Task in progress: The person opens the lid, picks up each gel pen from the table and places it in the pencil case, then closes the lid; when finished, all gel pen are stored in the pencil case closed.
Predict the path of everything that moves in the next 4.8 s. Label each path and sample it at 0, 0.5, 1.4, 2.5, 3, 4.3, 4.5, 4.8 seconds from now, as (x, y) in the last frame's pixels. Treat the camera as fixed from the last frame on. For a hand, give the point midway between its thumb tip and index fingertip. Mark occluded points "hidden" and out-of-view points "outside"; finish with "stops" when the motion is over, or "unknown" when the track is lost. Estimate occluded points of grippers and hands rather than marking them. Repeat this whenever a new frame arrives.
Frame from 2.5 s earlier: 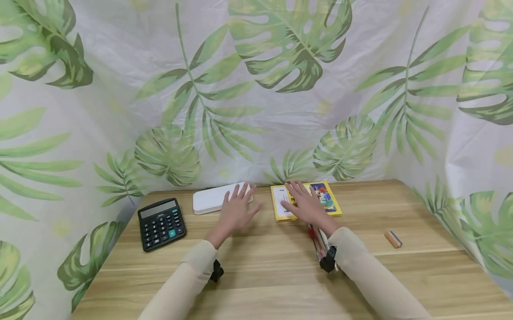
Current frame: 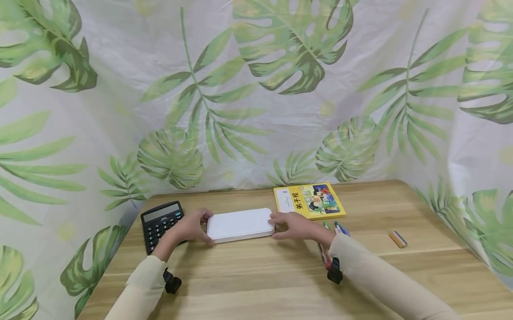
white pencil case: (240, 225) (251, 235) (268, 237) stops
left hand: (206, 228) (214, 237) (230, 238) (234, 240) stops
right hand: (261, 228) (275, 239) (286, 240) (264, 242) (262, 242) (263, 242) (263, 240) (264, 236)

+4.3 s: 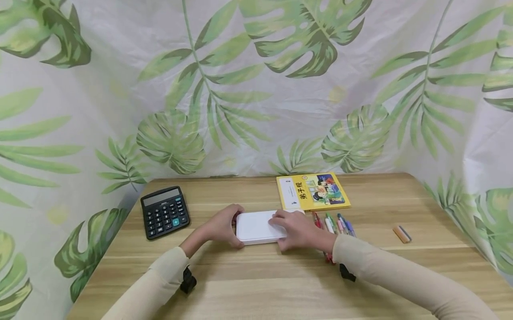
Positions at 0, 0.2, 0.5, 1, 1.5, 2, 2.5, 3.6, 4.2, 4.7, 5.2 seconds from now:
white pencil case: (269, 228) (269, 227) (271, 227) (272, 226) (272, 221) (272, 217) stops
right hand: (263, 232) (263, 229) (265, 225) (266, 211) (265, 197) (264, 187) (263, 183) (264, 183) (286, 189) (325, 212) (343, 228)

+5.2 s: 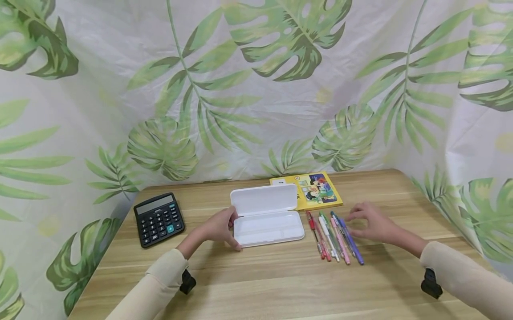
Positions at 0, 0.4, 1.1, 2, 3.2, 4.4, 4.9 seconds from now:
purple gel pen: (351, 242) (351, 242) (355, 231) (352, 221) (311, 201) (265, 216) (265, 222)
right hand: (336, 225) (336, 230) (337, 224) (335, 217) (297, 200) (253, 216) (253, 217)

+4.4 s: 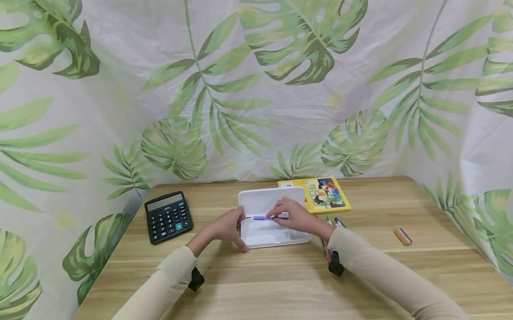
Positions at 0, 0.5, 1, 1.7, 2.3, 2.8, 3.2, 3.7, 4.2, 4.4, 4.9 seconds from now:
clear gel pen with teal cap: (352, 241) (352, 241) (352, 241) (352, 241) (352, 241) (351, 235) (353, 232) (351, 224) (328, 207) (315, 203) (283, 203)
right hand: (261, 218) (260, 219) (268, 215) (318, 219) (336, 231) (336, 229) (339, 229) (339, 219) (318, 205) (305, 200) (274, 202)

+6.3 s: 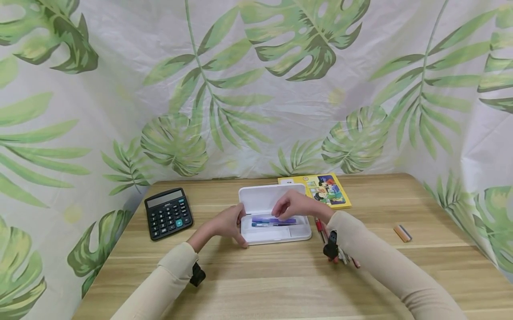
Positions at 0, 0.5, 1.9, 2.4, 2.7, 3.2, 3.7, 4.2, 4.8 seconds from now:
pink gel pen: (351, 246) (351, 246) (351, 246) (353, 236) (354, 232) (355, 229) (353, 223) (341, 212) (314, 204)
right hand: (267, 216) (284, 211) (330, 230) (334, 230) (337, 229) (340, 226) (338, 219) (327, 209) (301, 201)

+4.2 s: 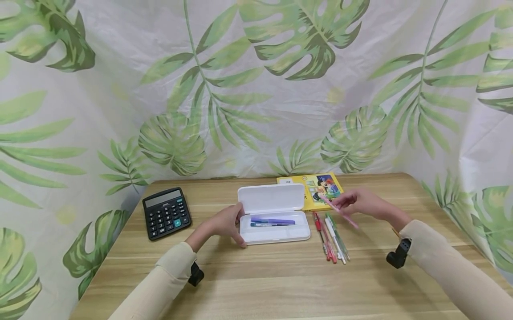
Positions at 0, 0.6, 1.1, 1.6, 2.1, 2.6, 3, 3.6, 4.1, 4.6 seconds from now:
pink gel pen: (341, 212) (314, 204) (288, 200) (275, 207) (275, 213) stops
right hand: (326, 208) (300, 201) (275, 198) (263, 205) (263, 211) (262, 215) (264, 212) (277, 209) (298, 209) (320, 217)

